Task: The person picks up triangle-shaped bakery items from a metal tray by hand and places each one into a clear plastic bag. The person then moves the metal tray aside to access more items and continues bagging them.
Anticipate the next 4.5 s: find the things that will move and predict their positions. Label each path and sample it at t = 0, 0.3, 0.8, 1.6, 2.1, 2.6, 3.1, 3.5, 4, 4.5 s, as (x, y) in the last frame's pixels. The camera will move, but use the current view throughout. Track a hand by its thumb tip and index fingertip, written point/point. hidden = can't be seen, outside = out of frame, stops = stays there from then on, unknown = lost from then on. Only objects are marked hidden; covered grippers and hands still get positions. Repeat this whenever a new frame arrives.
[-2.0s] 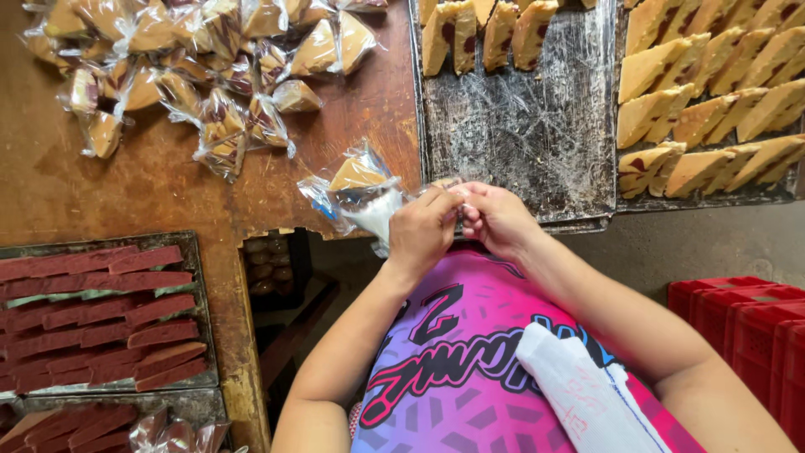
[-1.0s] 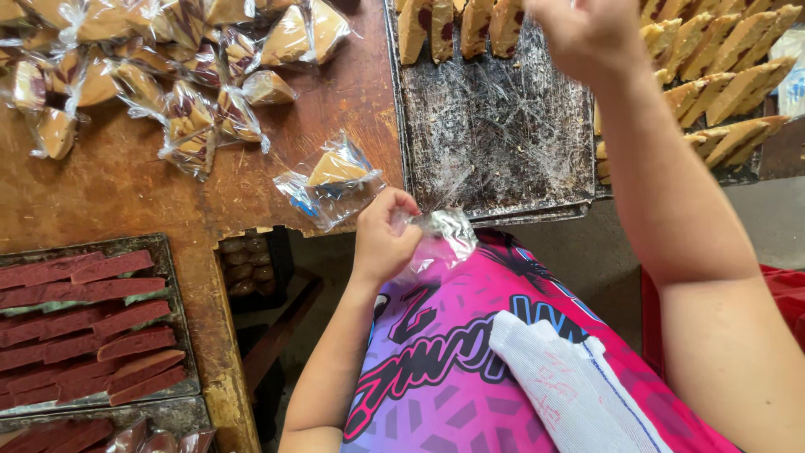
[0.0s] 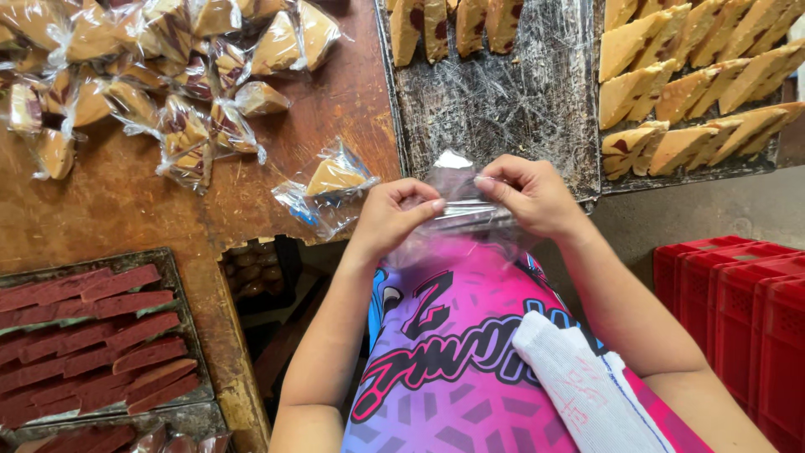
triangular marble cake slice: (503, 24) (503, 24) (503, 24) (504, 42) (484, 123) (461, 220) (469, 173) (424, 271) (425, 178) (405, 253)
clear plastic bag: (463, 208) (489, 197) (433, 194) (433, 190) (457, 189) (460, 204) (466, 169) (422, 259) (426, 178) (415, 243)
bunch of clear plastic bags: (413, 254) hidden hidden hidden (362, 227) (397, 252) (406, 259) (400, 273) (354, 210) hidden
left hand: (442, 204)/(440, 199) (451, 203)/(446, 209) (411, 187)/(402, 194) (412, 217)/(415, 177) (438, 206)/(449, 164) (424, 209)/(428, 191) (428, 207)/(432, 215) (438, 213)/(441, 205) (426, 192)/(428, 182) (427, 210)/(422, 204)
right hand: (484, 183)/(483, 186) (489, 168)/(495, 152) (452, 195)/(445, 179) (514, 64)/(526, 47) (466, 223)/(462, 174) (453, 178)/(451, 172) (480, 200)/(476, 206) (462, 235)/(460, 231) (435, 176)/(427, 182) (426, 195)/(421, 202)

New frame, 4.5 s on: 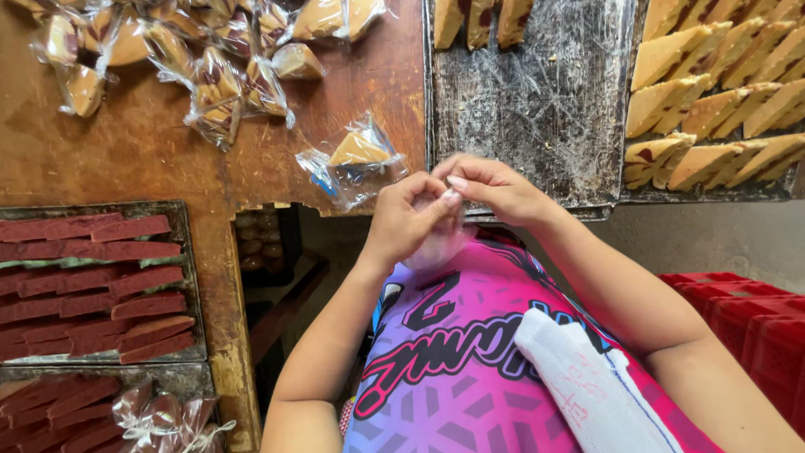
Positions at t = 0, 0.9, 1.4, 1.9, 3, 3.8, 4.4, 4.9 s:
triangular marble cake slice: (513, 21) (513, 21) (513, 21) (513, 21) (513, 21) (527, 120) (478, 151) (487, 205)
clear plastic bag: hidden (459, 208) (496, 208) (508, 211) (468, 192) (485, 169) (475, 162) (484, 202)
bunch of clear plastic bags: hidden hidden (464, 253) (452, 243) (470, 237) (462, 226) (374, 188) (366, 199)
left hand: (455, 206)/(451, 199) (441, 192)/(435, 171) (484, 209)/(457, 212) (479, 191)/(476, 208) (453, 212)/(458, 208) (448, 182)/(459, 151) (446, 176)/(462, 134) (462, 202)/(445, 186)
right hand: (457, 191)/(450, 197) (481, 183)/(483, 185) (505, 156)/(503, 164) (509, 176)/(509, 176) (465, 180)/(459, 155) (528, 148)/(546, 131) (482, 211)/(488, 177) (492, 195)/(514, 195)

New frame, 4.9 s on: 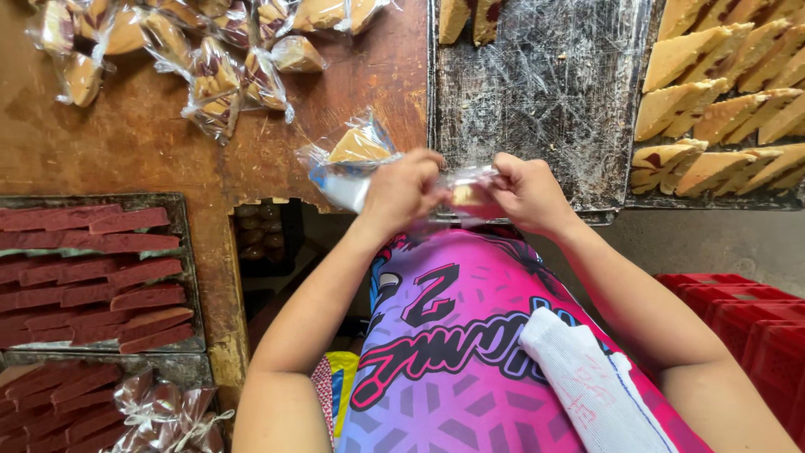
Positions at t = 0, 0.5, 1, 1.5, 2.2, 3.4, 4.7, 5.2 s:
triangular marble cake slice: (470, 198) (461, 107) (474, 225) (447, 224) (458, 227) hidden hidden hidden
triangular marble cake slice: (485, 21) (485, 21) (485, 21) (485, 21) (485, 21) (485, 21) (499, 48) (523, 175)
clear plastic bag: (470, 193) (464, 128) (473, 229) (446, 224) (459, 222) hidden hidden hidden
clear plastic bag: hidden hidden hidden hidden hidden (522, 190) (445, 187) (520, 172)
bunch of clear plastic bags: (348, 191) (373, 185) (443, 242) (419, 217) (387, 184) (426, 241) hidden hidden
left hand: (447, 193)/(430, 177) (460, 179)/(458, 177) (461, 184)/(466, 198) (451, 194)/(454, 143) (443, 201)/(441, 195) (484, 199)/(479, 200) (413, 207)/(422, 169) (505, 183)/(522, 143)
right hand: (478, 186)/(501, 186) (498, 175)/(492, 174) (506, 188)/(498, 196) (452, 179)/(454, 178) (442, 185)/(440, 194) (535, 172)/(527, 149) (511, 49)/(508, 54) (534, 197)/(520, 157)

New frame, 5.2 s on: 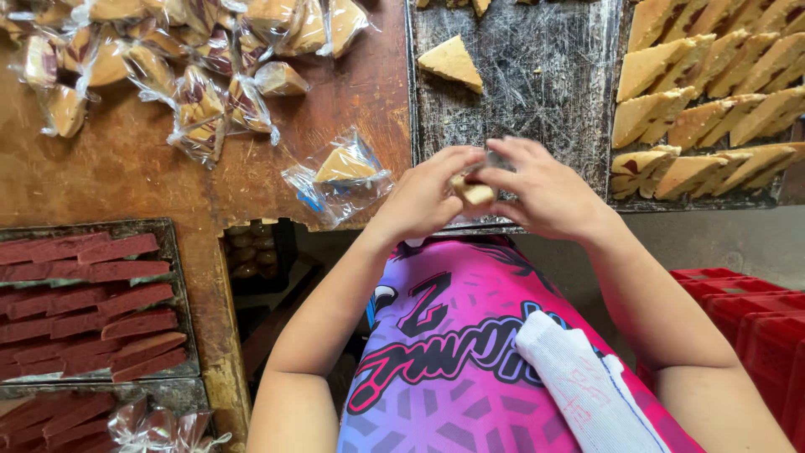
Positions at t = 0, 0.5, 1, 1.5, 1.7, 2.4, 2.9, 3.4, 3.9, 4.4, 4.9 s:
triangular marble cake slice: (473, 191) (481, 240) (462, 182) (432, 246) (437, 246) (453, 247) hidden hidden hidden hidden hidden
clear plastic bag: (478, 186) (480, 220) (461, 184) (433, 242) (434, 214) (456, 240) hidden hidden hidden hidden hidden
clear plastic bag: hidden hidden hidden hidden hidden hidden hidden (430, 168) (450, 196) (469, 215) (489, 230)
bunch of clear plastic bags: hidden (397, 242) (433, 246) (415, 253) (417, 250) (401, 234) (388, 222) (404, 157) (424, 193) (401, 258) (463, 282)
left hand: (466, 197)/(478, 159) (446, 224)/(457, 184) (450, 200)/(444, 214) (453, 207)/(462, 195) (449, 207)/(451, 157) (443, 212)/(438, 209) (310, 160)/(342, 159) (401, 153)/(388, 147) (444, 183)/(421, 162) (452, 192)/(447, 179) (463, 212)/(459, 197)
right hand: (493, 210)/(476, 173) (481, 185)/(494, 182) (494, 204)/(484, 204) (475, 231)/(470, 227) (443, 202)/(446, 198) (445, 200)/(443, 214) (398, 220)/(399, 200) (472, 165)/(458, 176) (470, 162)/(462, 176) (479, 177)/(478, 180) (480, 191)/(478, 188)

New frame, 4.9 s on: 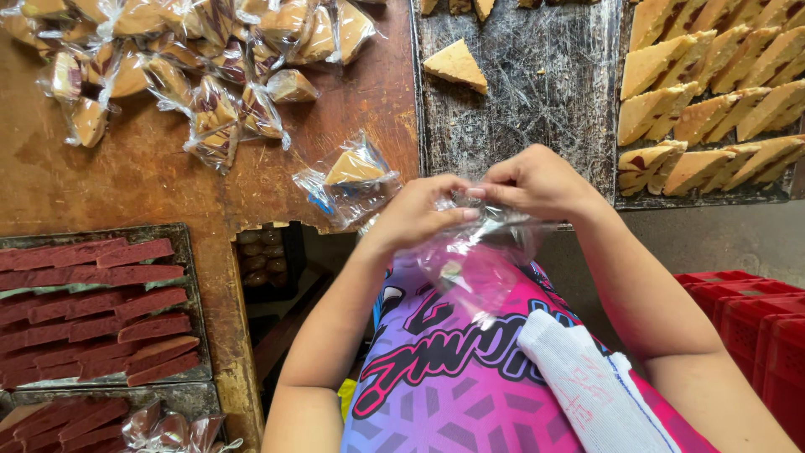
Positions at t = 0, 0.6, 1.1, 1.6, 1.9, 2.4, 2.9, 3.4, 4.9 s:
triangular marble cake slice: (457, 65) (457, 65) (443, 69) (462, 169) (460, 172) (455, 158) (512, 216) (499, 212) hidden
clear plastic bag: (493, 226) (440, 187) (424, 192) (458, 164) (463, 190) (458, 177) (491, 194) (487, 198) (464, 192)
bunch of clear plastic bags: (468, 279) (394, 268) (336, 259) (424, 235) (414, 247) (349, 205) (408, 234) (410, 245) (377, 222)
left hand: (466, 209)/(462, 195) (420, 177)/(415, 174) (393, 209)/(392, 175) (445, 180)/(451, 142) (449, 197)/(461, 151) (427, 188)/(435, 144) (465, 200)/(454, 169) (467, 206)/(474, 188) (457, 196)/(461, 183)
right hand: (483, 188)/(481, 185) (468, 184)/(468, 171) (458, 76)/(467, 72) (476, 188)/(479, 159) (468, 212)/(470, 177) (470, 196)/(487, 177) (490, 155)/(500, 146) (484, 156)/(476, 144) (468, 183)/(461, 183)

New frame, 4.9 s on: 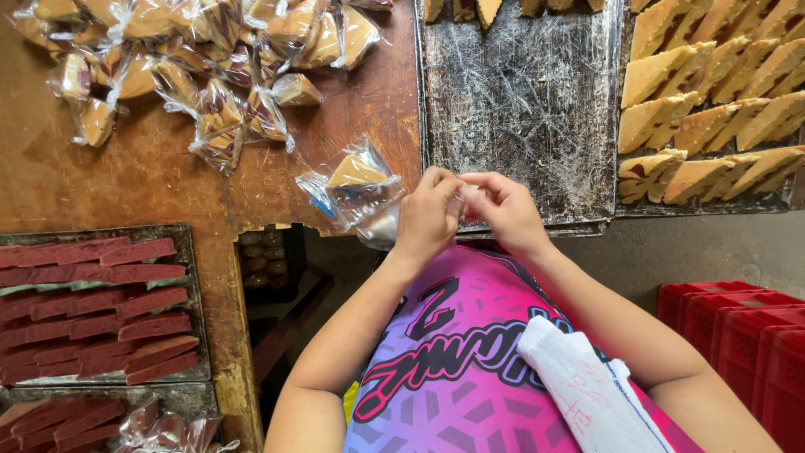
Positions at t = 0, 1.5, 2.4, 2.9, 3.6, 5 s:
triangular marble cake slice: (595, 5) hidden hidden hidden outside (493, 231)
triangular marble cake slice: (561, 5) hidden hidden hidden outside (538, 134)
clear plastic bag: (467, 199) (323, 114) stops
clear plastic bag: hidden (478, 223) (486, 199) (484, 168) (466, 203) (484, 179)
bunch of clear plastic bags: (380, 226) (401, 242) (422, 249) (411, 257) (394, 270) hidden
left hand: (459, 203)/(463, 190) (461, 214)/(465, 173) (473, 198)/(461, 201) (470, 185)/(472, 179) (440, 226)/(440, 192) (455, 220)/(480, 177)
right hand: (471, 189)/(464, 189) (498, 199)/(490, 230) (502, 169)/(504, 150) (505, 172)/(506, 154) outside (515, 211)/(482, 210)

